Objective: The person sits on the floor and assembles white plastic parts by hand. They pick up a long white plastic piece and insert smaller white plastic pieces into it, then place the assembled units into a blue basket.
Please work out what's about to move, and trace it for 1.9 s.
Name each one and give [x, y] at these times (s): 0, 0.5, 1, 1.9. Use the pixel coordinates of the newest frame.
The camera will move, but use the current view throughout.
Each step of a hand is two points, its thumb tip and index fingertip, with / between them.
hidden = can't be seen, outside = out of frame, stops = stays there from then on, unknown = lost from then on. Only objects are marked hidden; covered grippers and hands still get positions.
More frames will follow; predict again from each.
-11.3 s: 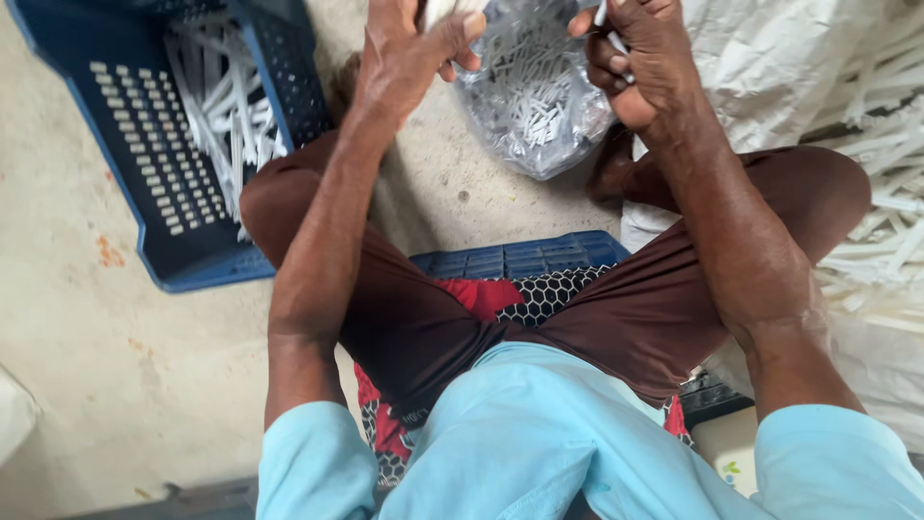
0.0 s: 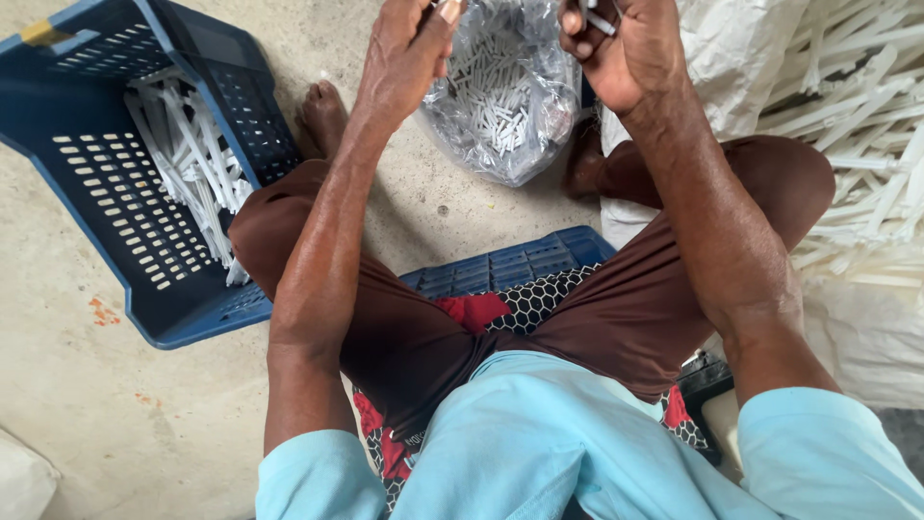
bunch of small white plastic pins: [598, 20] [571, 48] stops
left hand: [445, 10]/[453, 9] outside/[356, 27] unknown
right hand: outside [562, 3]/[564, 24] [554, 0]/[558, 21] [559, 0]/[557, 15]

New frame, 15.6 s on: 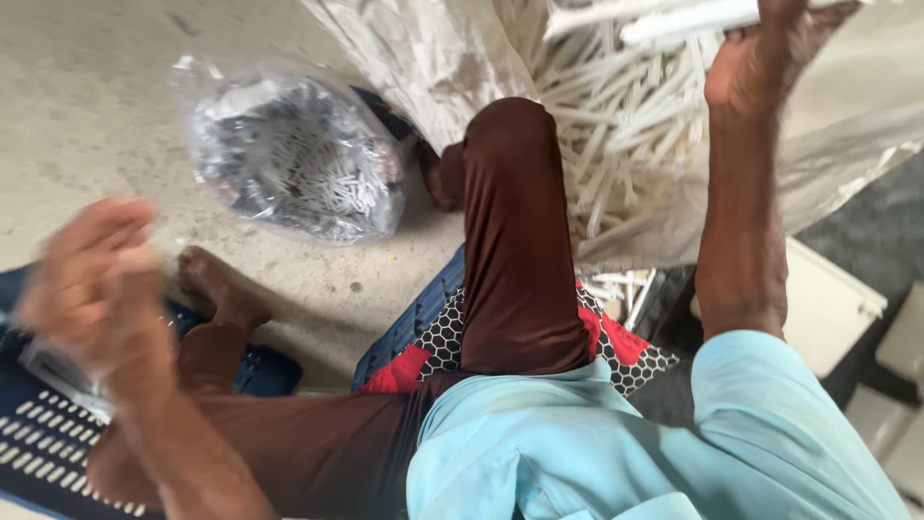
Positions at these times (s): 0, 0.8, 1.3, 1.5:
bunch of long white plastic pieces: [693, 17] [341, 266] [353, 257] [355, 255]
left hand: [156, 244]/[127, 211] [346, 297]/[329, 280] [349, 292]/[338, 271] [372, 296]/[325, 264]
right hand: outside [319, 276]/[322, 268] [327, 267]/[331, 253] [332, 250]/[337, 229]

